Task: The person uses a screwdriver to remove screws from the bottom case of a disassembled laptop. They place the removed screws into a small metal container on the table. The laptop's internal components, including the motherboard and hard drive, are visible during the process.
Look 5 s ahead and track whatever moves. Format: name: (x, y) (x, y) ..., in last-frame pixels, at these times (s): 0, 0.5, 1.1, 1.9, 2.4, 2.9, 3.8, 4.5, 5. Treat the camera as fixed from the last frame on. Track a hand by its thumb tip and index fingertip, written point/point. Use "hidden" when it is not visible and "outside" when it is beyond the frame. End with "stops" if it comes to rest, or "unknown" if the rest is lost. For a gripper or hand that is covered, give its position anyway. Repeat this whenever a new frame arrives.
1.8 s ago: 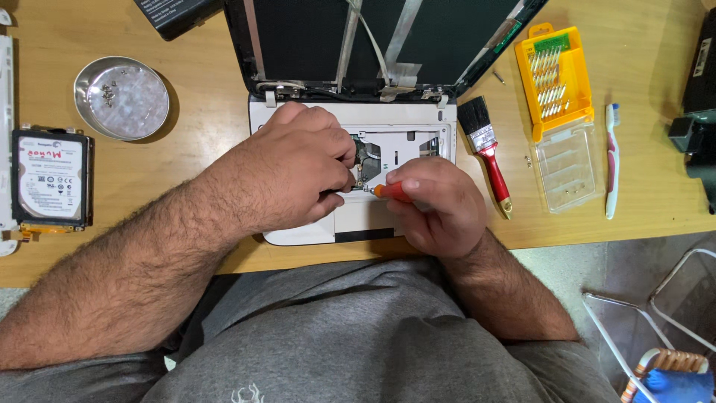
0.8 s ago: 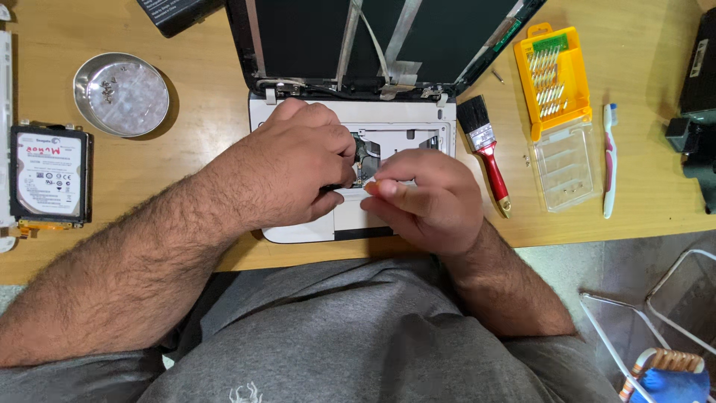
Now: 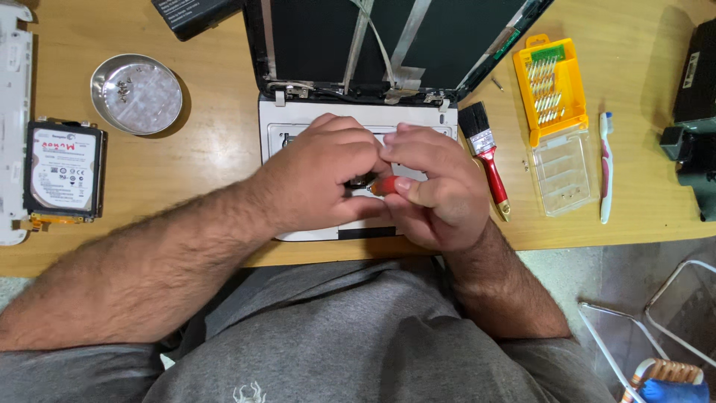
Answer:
orange-handled screwdriver: (385, 186) (384, 190) (387, 189) (387, 186) (381, 191) (384, 191) (382, 187) (384, 192) (381, 202)
left hand: (397, 216)/(377, 182) (392, 221)/(378, 191) (396, 224)/(386, 189) (390, 199)/(380, 193) (389, 203)/(376, 195) (389, 201)/(374, 193) (389, 202)/(371, 190) (389, 200)/(373, 190) (379, 201)/(368, 190)
right hand: (389, 200)/(400, 193) (376, 203)/(400, 195) (370, 196)/(403, 197) (369, 195)/(385, 196) (375, 201)/(386, 199) (375, 201)/(389, 199) (374, 200)/(385, 194) (376, 203)/(386, 193) (371, 216)/(383, 209)

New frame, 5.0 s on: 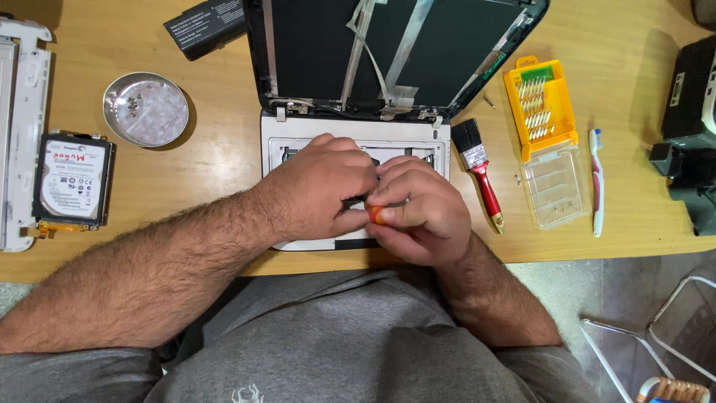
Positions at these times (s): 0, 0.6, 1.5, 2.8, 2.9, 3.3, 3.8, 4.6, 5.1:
orange-handled screwdriver: (376, 213) (371, 206) (372, 209) (379, 200) (375, 203) (367, 205) (371, 206) (377, 202) (387, 195)
right hand: (366, 226)/(377, 220) (367, 217)/(371, 208) (363, 218)/(371, 215) (370, 212)/(383, 201) (368, 216)/(376, 203) (364, 218)/(359, 206) (366, 212)/(361, 199) (370, 205)/(376, 193) (376, 201)/(389, 183)

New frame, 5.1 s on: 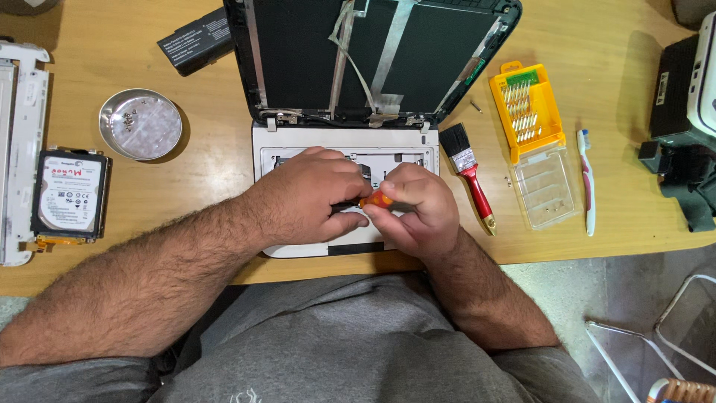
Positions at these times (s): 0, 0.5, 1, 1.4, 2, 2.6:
orange-handled screwdriver: (377, 199) (380, 200) (363, 203) (362, 202) (413, 197) (387, 202)
left hand: (368, 219)/(360, 202) (369, 217)/(360, 204) (366, 216)/(358, 205) (364, 218)/(357, 197) (351, 171)/(349, 176) (4, 158)/outside
right hand: (367, 205)/(378, 187) (369, 203)/(382, 189) (357, 215)/(360, 204) (359, 217)/(358, 204) (425, 203)/(437, 184) (392, 211)/(399, 193)

